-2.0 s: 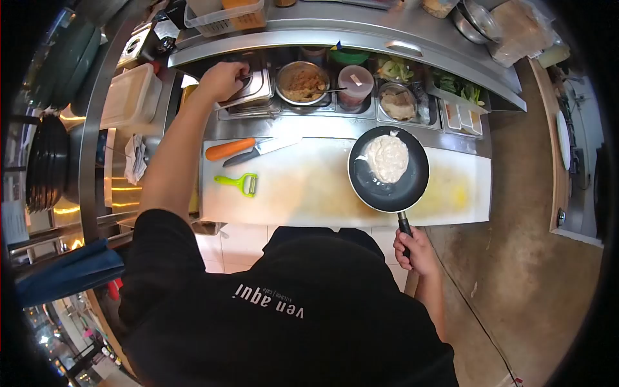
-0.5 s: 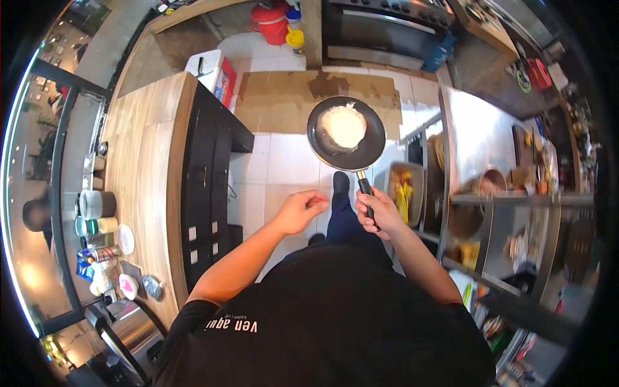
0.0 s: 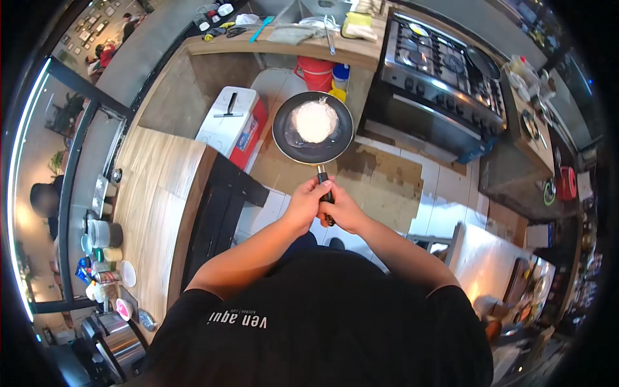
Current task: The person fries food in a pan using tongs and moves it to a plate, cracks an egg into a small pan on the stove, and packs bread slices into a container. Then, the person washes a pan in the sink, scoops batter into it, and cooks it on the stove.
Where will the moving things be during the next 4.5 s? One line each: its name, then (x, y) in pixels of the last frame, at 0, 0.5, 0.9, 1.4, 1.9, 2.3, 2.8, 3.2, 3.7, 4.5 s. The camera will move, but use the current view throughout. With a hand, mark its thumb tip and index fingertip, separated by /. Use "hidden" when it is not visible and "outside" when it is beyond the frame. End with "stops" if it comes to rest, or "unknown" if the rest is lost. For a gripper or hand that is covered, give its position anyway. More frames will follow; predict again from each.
frying pan with white batter: (313, 128) (291, 43) (317, 14) (335, 10) (376, 22) (415, 48) (422, 54) (417, 53) stops
left hand: (326, 180)/(334, 182) (280, 64)/(282, 71) (308, 25)/(311, 30) (328, 18)/(332, 22) (367, 29)/(368, 34) (409, 57)/(409, 62) (421, 63)/(422, 70) (422, 67)/(423, 73) unknown
right hand: (318, 203)/(317, 192) (392, 171)/(392, 173) (408, 180)/(407, 183) (409, 93)/(403, 99) (411, 91)/(405, 95) (426, 139)/(425, 140) (448, 162)/(446, 163) (453, 162)/(450, 162) (453, 168)/(449, 168) (447, 165)/(443, 165)

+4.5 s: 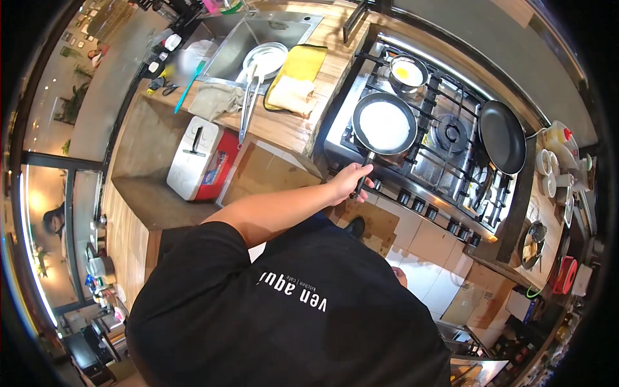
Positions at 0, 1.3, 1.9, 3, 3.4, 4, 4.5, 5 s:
teal silicone spatula: (190, 86) (190, 86) (190, 86) (190, 86) (190, 86) (190, 86) (194, 77) (245, 75)
metal tongs: (249, 103) (249, 92) (157, 115) (261, 96) (278, 99) stops
yellow and beige cloths: (296, 79) (296, 81) (205, 74) (159, 78) stops
grey dish towel: (216, 101) (216, 101) (216, 101) (216, 101) (216, 101) (211, 97) (229, 103) (229, 103)
left hand: (369, 162)/(368, 171) (231, 106)/(227, 97) (162, 132)/(162, 132) (244, 115)/(239, 110) (205, 86)/(203, 81) (231, 106)/(233, 98) (194, 88)/(191, 82) (239, 75)/(248, 63)
right hand: (390, 269)/(389, 265) (286, 89)/(293, 71) (182, 69)/(186, 65) (278, 163)/(284, 158) (334, 263)/(336, 262) (342, 270)/(342, 269) (347, 249)/(344, 249) (366, 162)/(361, 162)

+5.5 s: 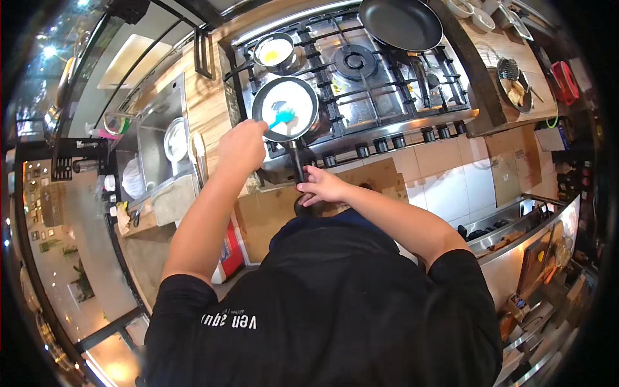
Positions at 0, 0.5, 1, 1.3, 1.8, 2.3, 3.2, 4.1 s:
teal silicone spatula: (275, 122) (278, 111) (273, 129) (268, 130) (269, 126) (271, 105) (258, 126) (272, 126)
left hand: (253, 133)/(262, 127) (265, 129)/(270, 121) (257, 137)/(263, 129) (248, 138)/(254, 129) (235, 131)/(245, 127) (244, 118)/(256, 112) (244, 144)/(251, 137) (243, 132)/(255, 123)
right hand: (298, 182)/(298, 172) (295, 184)/(297, 182) (297, 185)/(300, 183) (298, 184)/(303, 183) (288, 172)/(291, 175) (290, 172)/(295, 176) (294, 183)/(297, 175) (299, 189)/(305, 172)

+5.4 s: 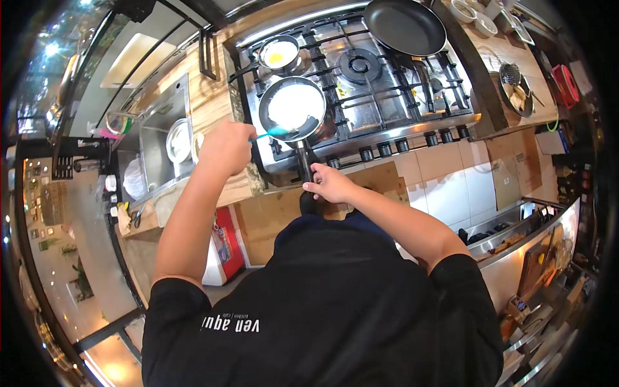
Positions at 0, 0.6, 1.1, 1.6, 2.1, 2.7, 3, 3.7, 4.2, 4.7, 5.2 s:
teal silicone spatula: (270, 133) (294, 130) (260, 115) (279, 127) (266, 123) (270, 129) (270, 133) (162, 191) (166, 198) stops
large empty black frying pan: (404, 26) (404, 26) (404, 26) (404, 26) (404, 26) (404, 26) (404, 26) (404, 26) (405, 26) (357, 57) (357, 54)
left hand: (248, 140)/(255, 134) (264, 145)/(273, 136) (246, 127)/(255, 122) (252, 131)/(261, 127) (248, 136)/(256, 126) (264, 154)/(263, 144) (261, 156)/(261, 148) (169, 207)/(163, 201) (170, 209)/(154, 205) (277, 247)/(269, 240) (306, 230)/(302, 225)
right hand: (303, 183)/(309, 167) (308, 185)/(313, 172) (302, 187)/(311, 178) (301, 192)/(309, 178) (303, 191)/(308, 177) (307, 188)/(309, 172) (307, 189)/(310, 175) (355, 224)/(358, 222) (437, 81)/(429, 89) (383, 122)/(384, 136) (394, 153)/(386, 160)

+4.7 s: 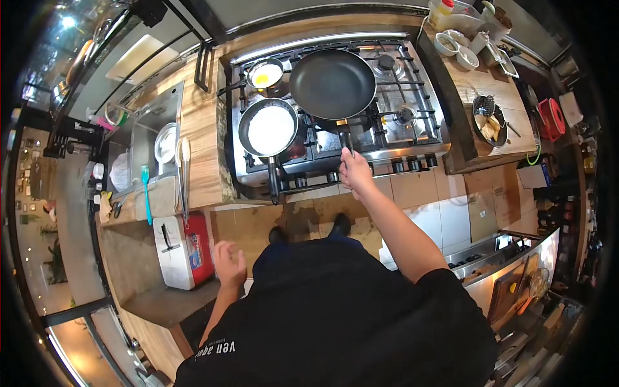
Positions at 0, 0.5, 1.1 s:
left hand: (238, 250)/(231, 242) (265, 237)/(262, 232) (344, 145)/(347, 148)
right hand: (345, 145)/(345, 158) (358, 176)/(351, 182) (358, 171)/(348, 175)

